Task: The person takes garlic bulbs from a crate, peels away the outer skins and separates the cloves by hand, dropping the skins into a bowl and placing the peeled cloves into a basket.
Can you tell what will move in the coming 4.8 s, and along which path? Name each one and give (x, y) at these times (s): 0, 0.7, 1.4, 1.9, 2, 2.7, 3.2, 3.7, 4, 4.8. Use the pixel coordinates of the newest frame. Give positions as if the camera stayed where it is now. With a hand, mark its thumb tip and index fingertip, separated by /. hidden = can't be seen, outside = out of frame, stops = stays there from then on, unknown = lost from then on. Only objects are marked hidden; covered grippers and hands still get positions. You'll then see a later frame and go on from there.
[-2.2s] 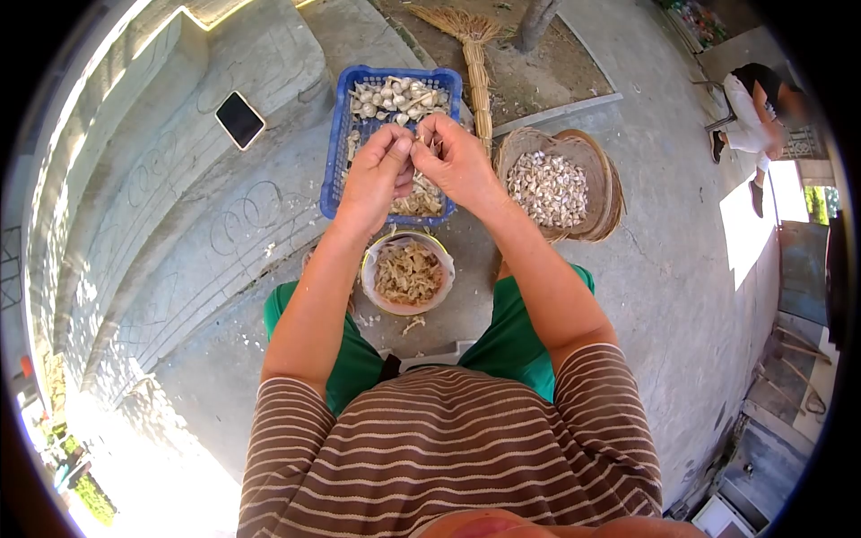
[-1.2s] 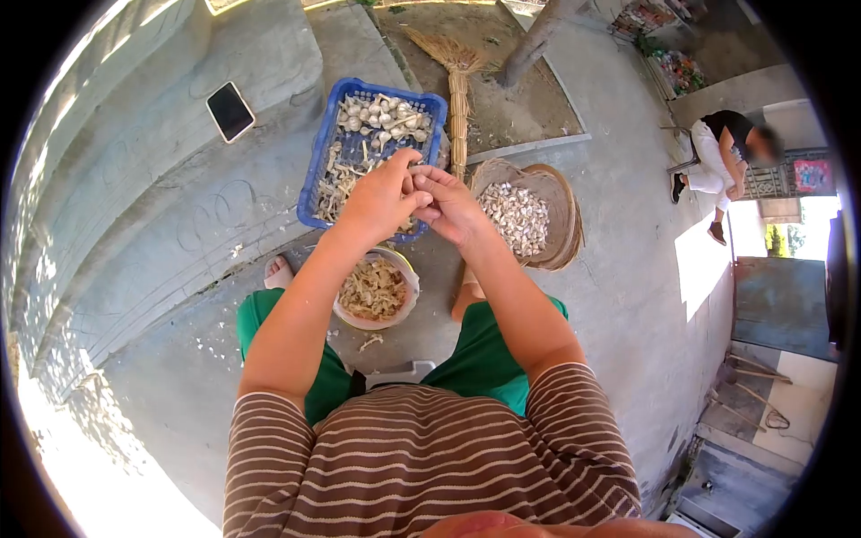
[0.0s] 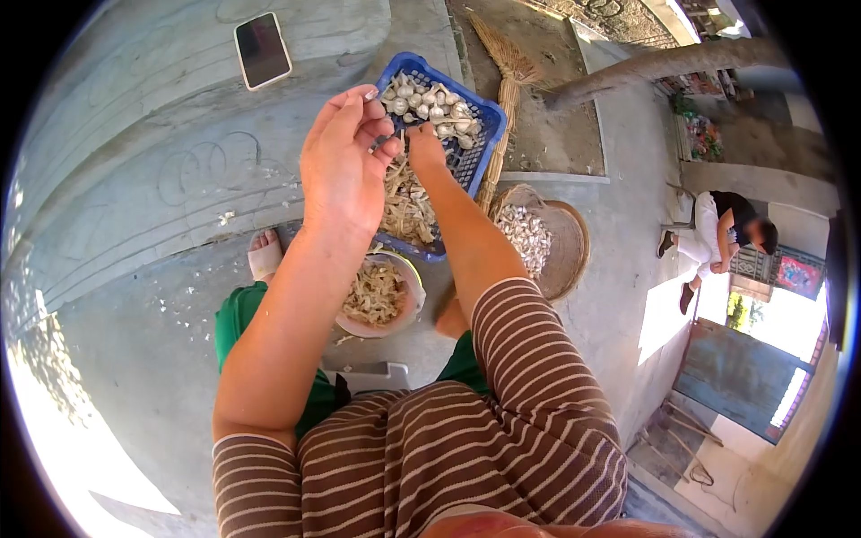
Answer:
small garlic bulb with thin stem: hidden (399, 108) (445, 141) (503, 201) (508, 196) (497, 221) (502, 236) (504, 231) (506, 233) (504, 223)
left hand: (352, 96)/(369, 93) (332, 82)/(346, 77) (412, 127)/(418, 122) (493, 215)/(511, 189) (496, 208)/(515, 186) (484, 227)/(492, 214) (491, 247)/(489, 240) (500, 238)/(504, 232) (509, 237)/(513, 234) (501, 229)/(505, 213)
right hand: (417, 148)/(412, 135) (385, 122)/(390, 120) (443, 145)/(437, 158) (528, 194)/(509, 206) (534, 197)/(516, 207) (528, 211)/(505, 200) (499, 252)/(525, 204) (514, 240)/(519, 233) (522, 235)/(518, 234) (512, 242)/(512, 219)

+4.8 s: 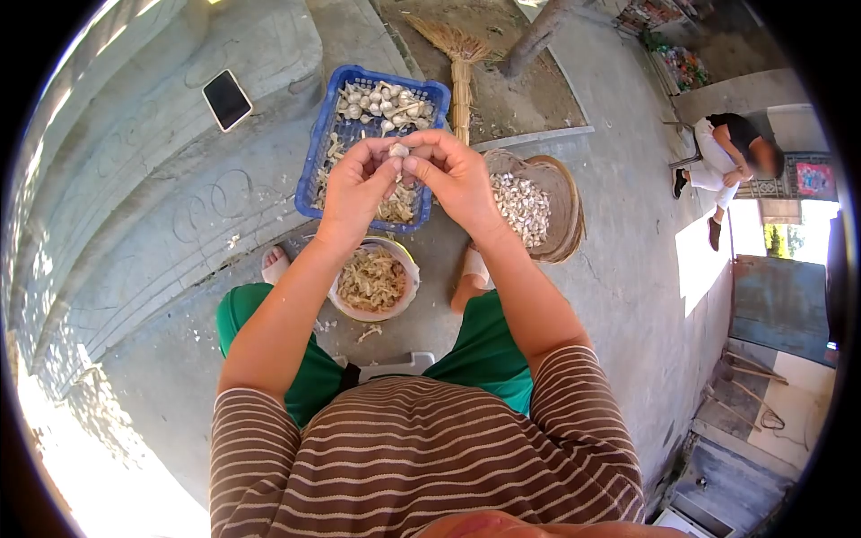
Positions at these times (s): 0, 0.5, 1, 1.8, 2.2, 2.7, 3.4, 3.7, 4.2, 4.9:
small garlic bulb with thin stem: (398, 151) (399, 154) (406, 160) (396, 155) (404, 170) hidden hidden hidden hidden hidden
large white garlic bulb: (422, 124) (422, 124) (422, 124) (422, 124) (422, 124) (422, 124) (395, 111) (376, 118) (379, 140) (388, 133)
left hand: (397, 156)/(401, 145) (395, 165)/(395, 151) (393, 169)/(401, 157) (387, 162)/(391, 147) (392, 162)/(394, 160) (331, 124)/(339, 121) (332, 118)/(340, 115) (344, 126)/(348, 121) (373, 136)/(383, 132) (376, 121)/(394, 112)
right hand: (409, 163)/(403, 145) (415, 156)/(416, 148) (416, 167)/(411, 173) (408, 163)/(411, 156) (442, 158)/(446, 155) (442, 142)/(443, 137) (395, 114)/(395, 101) (376, 108)/(380, 113) (394, 133)/(389, 139) (427, 124)/(418, 121)

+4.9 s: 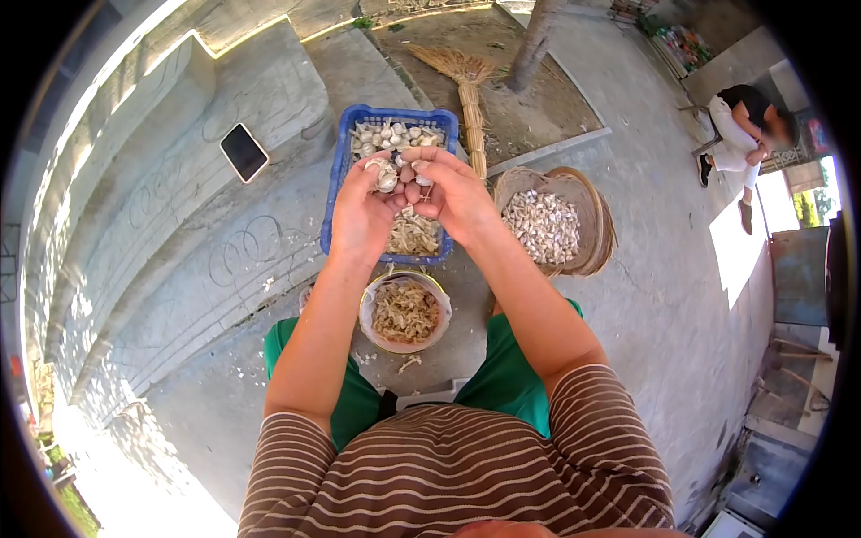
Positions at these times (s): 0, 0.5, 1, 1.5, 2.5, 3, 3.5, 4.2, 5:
large white garlic bulb: (385, 175) (384, 179) (377, 178) (379, 189) (406, 206) (389, 207) (395, 192) stops
left hand: (371, 165)/(388, 153) (372, 165)/(392, 160) (363, 163)/(382, 160) (367, 167)/(385, 165) (432, 206)/(427, 194) (402, 178)/(405, 184) (404, 198)/(407, 176) (400, 192)/(402, 167) (383, 182)/(392, 170)
right hand: (420, 160)/(411, 159) (449, 147)/(427, 164) (429, 162)/(417, 161) (446, 150)/(415, 152) (449, 169)/(410, 181) (434, 211)/(419, 192) (476, 179)/(473, 172) (415, 169)/(412, 176) (410, 186)/(413, 174)

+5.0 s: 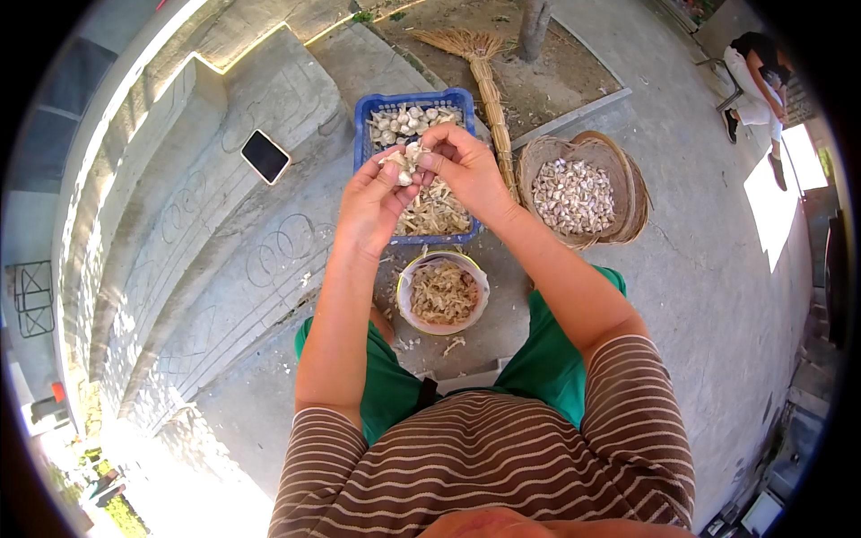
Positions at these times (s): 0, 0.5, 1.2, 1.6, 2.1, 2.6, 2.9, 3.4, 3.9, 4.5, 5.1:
large white garlic bulb: (404, 164) (398, 168) (397, 175) (394, 178) (386, 175) (396, 173) (394, 167) (417, 168) (405, 158) (405, 162) (418, 184)
left hand: (393, 162)/(403, 150) (403, 162)/(408, 155) (419, 170)/(413, 158) (416, 174)/(408, 165) (412, 171)/(403, 163) (402, 181)/(406, 159) (399, 176)/(398, 150) (424, 175)/(417, 153) (405, 167)/(400, 148) (400, 157)/(405, 147) (412, 170)/(418, 174)
right hand: (421, 163)/(422, 150) (418, 161)/(415, 158) (419, 161)/(420, 159) (417, 168)/(416, 166) (428, 153)/(423, 157) (443, 143)/(444, 160) (538, 153)/(547, 142) (432, 171)/(436, 159) (432, 160)/(433, 151) (419, 169)/(423, 155) (421, 168)/(424, 161)

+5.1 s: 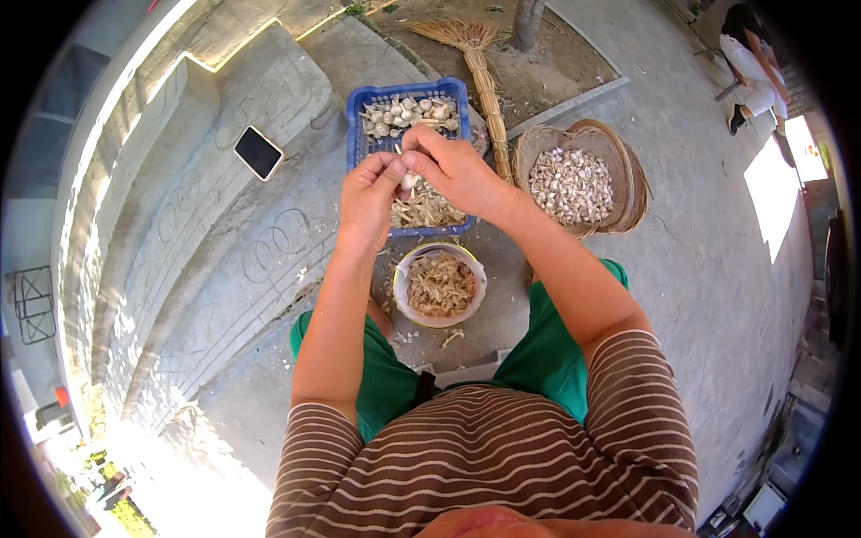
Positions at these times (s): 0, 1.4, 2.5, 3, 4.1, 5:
large white garlic bulb: (408, 175) (399, 163) (409, 155) (411, 146) (384, 159) (388, 167)
left hand: (401, 160)/(407, 164) (383, 149)/(392, 149) (388, 149)/(394, 152) (388, 144)/(393, 143) (374, 155)/(381, 149) (380, 160)/(385, 145)
right hand: (410, 158)/(413, 152) (426, 137)/(413, 140) (418, 143)/(410, 155) (417, 136)/(405, 149) (408, 152)/(413, 137) (407, 145)/(402, 140)

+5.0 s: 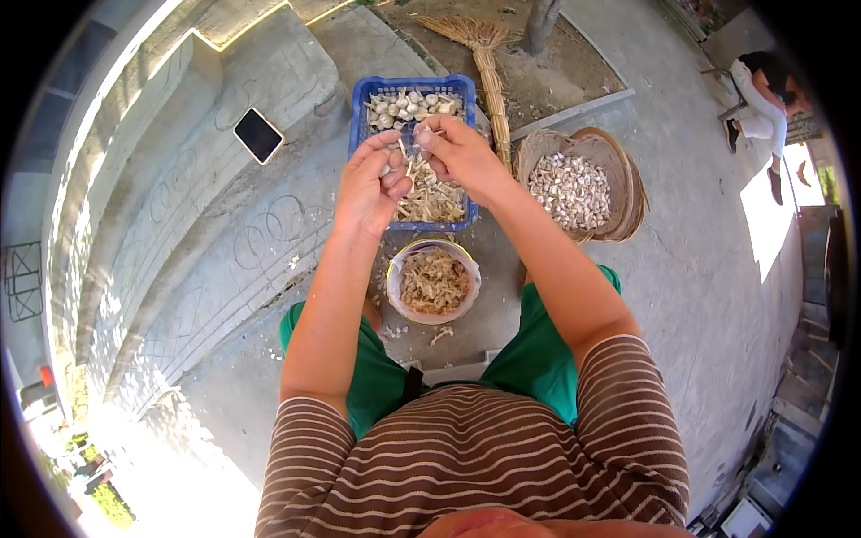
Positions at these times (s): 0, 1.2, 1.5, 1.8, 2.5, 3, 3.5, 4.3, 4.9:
large white garlic bulb: (397, 159) (406, 165) (400, 166) (391, 173) (423, 176) hidden hidden hidden hidden
garlic bulb with thick dry stalk: hidden hidden hidden hidden (430, 120) (430, 120) (430, 120) (395, 125) (399, 159)
left hand: (390, 151)/(396, 136) (405, 150)/(413, 158) (398, 149)/(404, 155) (388, 152)/(392, 145) (411, 150)/(427, 148) (354, 129)/(371, 123) (335, 126)/(343, 122) (376, 126)/(369, 116) (386, 152)/(404, 150)
right hand: (418, 138)/(413, 132) (414, 138)/(416, 141) (420, 134)/(425, 126) (425, 124)/(413, 119) (434, 147)/(409, 151) (522, 154)/(520, 159) (444, 141)/(442, 135) (427, 114)/(419, 115) (390, 158)/(394, 152)

